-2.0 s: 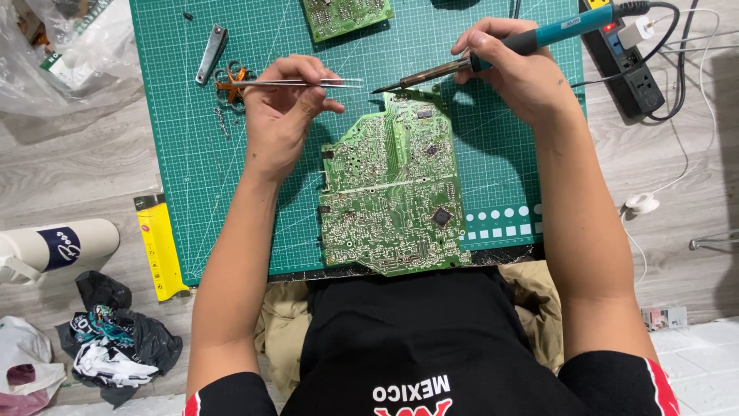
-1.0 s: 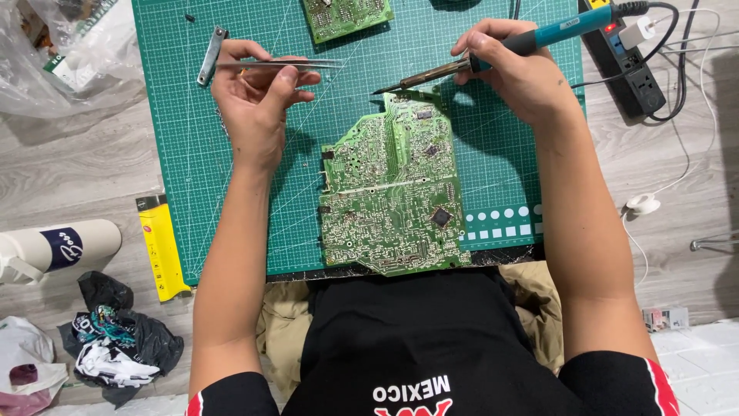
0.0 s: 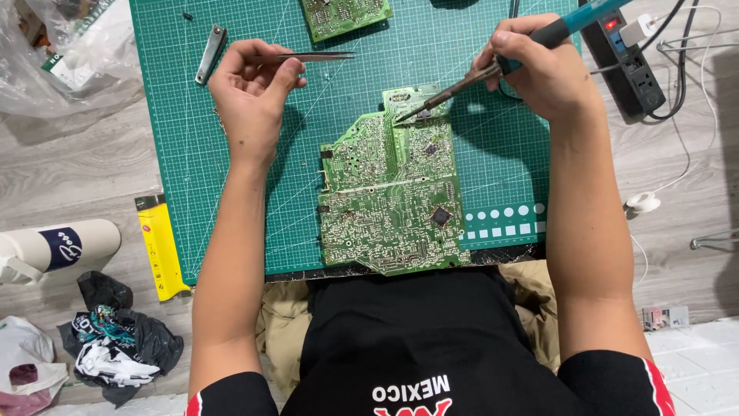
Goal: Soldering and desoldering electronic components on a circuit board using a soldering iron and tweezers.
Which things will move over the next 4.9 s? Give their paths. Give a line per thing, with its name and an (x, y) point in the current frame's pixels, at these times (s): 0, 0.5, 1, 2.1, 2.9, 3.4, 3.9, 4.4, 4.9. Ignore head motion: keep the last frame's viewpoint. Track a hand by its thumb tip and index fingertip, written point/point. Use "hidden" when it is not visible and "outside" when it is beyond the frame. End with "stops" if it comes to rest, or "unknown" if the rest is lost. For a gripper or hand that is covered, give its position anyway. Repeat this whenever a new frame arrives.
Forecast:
metal tweezers: (298, 55) (308, 79) (324, 89) (337, 91) (338, 91) (328, 88) (333, 90) (322, 92) (322, 92)
left hand: (297, 63)/(277, 53) (324, 80)/(307, 58) (320, 88)/(295, 94) (326, 91)/(312, 95) (329, 88)/(320, 97) (329, 92)/(338, 72) (348, 91)/(354, 57) (339, 85)/(340, 66) (335, 86)/(328, 70)

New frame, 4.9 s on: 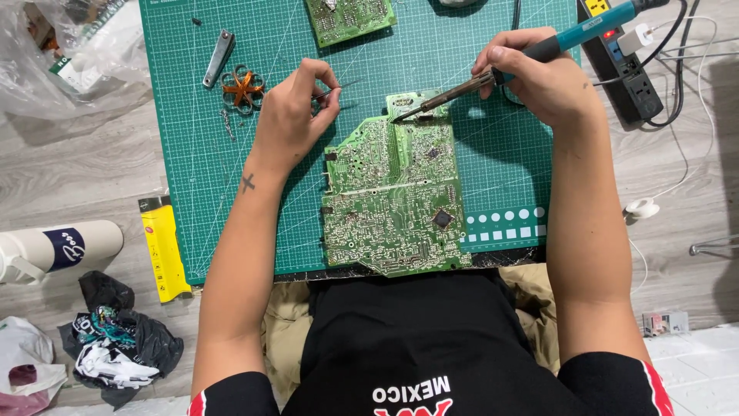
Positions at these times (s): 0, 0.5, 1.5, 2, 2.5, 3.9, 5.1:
metal tweezers: (321, 98) (320, 98) (322, 96) (324, 97) (325, 100) (346, 117) (346, 112)
teal-handled soldering iron: (522, 60) (523, 60) (552, 21) (545, 23) (571, 12) (522, 73) (533, 72)
left hand: (334, 92)/(327, 77) (337, 92)/(326, 73) (340, 94)/(328, 72) (341, 94)/(331, 71) (342, 98)/(332, 73) (361, 108)/(348, 101) (355, 108)/(344, 103)
right hand: (490, 54)/(479, 70) (490, 53)/(480, 69) outside outside/(513, 2) outside (498, 66)/(483, 73) (512, 65)/(495, 72)

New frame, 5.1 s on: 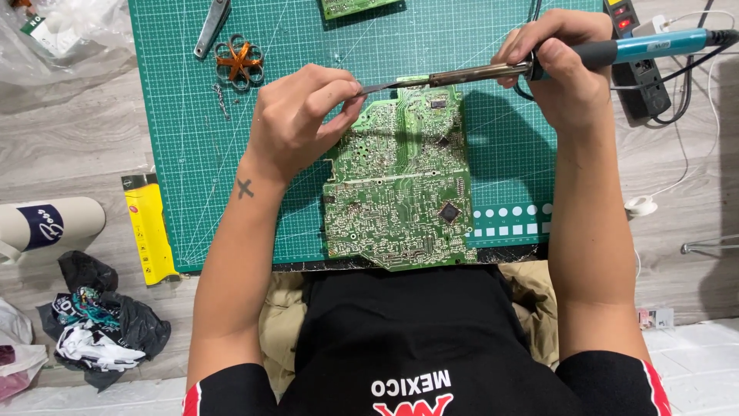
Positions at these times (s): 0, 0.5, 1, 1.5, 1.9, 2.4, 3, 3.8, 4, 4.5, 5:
teal-handled soldering iron: (561, 60) (572, 54) (565, 59) (555, 70) (552, 68) (548, 76) (554, 75) (559, 58) (562, 57) (578, 50) (593, 47)
left hand: (361, 88)/(352, 84) (357, 86)/(346, 80) (361, 95)/(338, 59) (370, 107)/(346, 56) (362, 103)/(361, 68) (365, 101)/(362, 63) (360, 102)/(362, 66) (369, 96)/(361, 73) (368, 93)/(361, 76) (360, 83)/(352, 72) (358, 85)/(352, 75)
right hand: (539, 51)/(518, 58) (554, 44)/(529, 48) (548, 56)/(525, 52) (531, 78)/(515, 72) (527, 75)/(510, 68) (507, 78)/(501, 72) (518, 83)/(512, 70) (548, 37)/(523, 51) (552, 38)/(527, 50) (570, 28)/(545, 41) (596, 21)/(559, 42)

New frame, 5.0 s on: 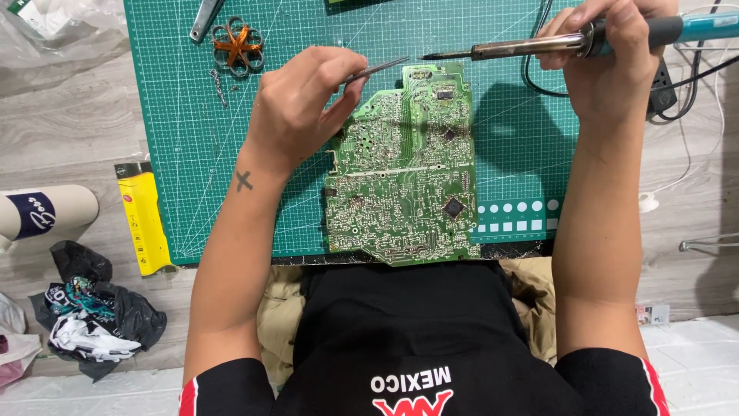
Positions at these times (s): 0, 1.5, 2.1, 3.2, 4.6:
metal tweezers: (360, 74) (331, 44) (321, 52) (303, 46) (386, 83)
teal-handled soldering iron: (617, 36) (611, 38) (609, 39) (607, 40) (567, 61)
left hand: (365, 72)/(360, 60) (334, 76)/(309, 38) (321, 79)/(310, 40) (311, 70)/(292, 30) (377, 81)/(380, 80)
right hand: (622, 7)/(580, 29) (608, 11)/(572, 31) (605, 12)/(573, 29) (601, 14)/(570, 30) (536, 60)/(519, 63)

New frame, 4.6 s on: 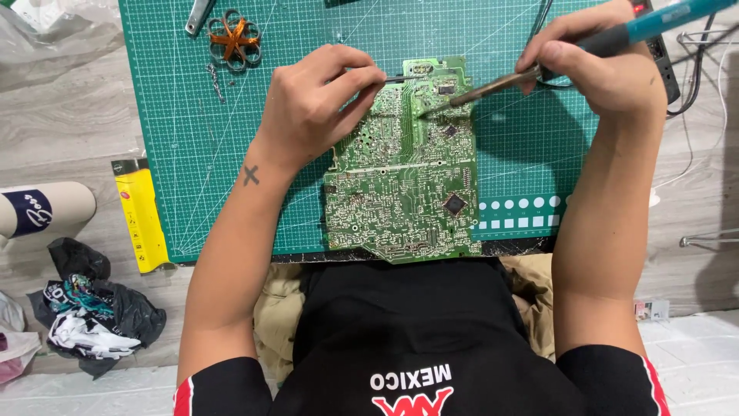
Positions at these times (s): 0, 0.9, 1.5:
metal tweezers: (387, 80) (384, 81) (372, 99)
left hand: (378, 77)/(381, 76) (375, 75)/(375, 79) (371, 94)/(371, 93)

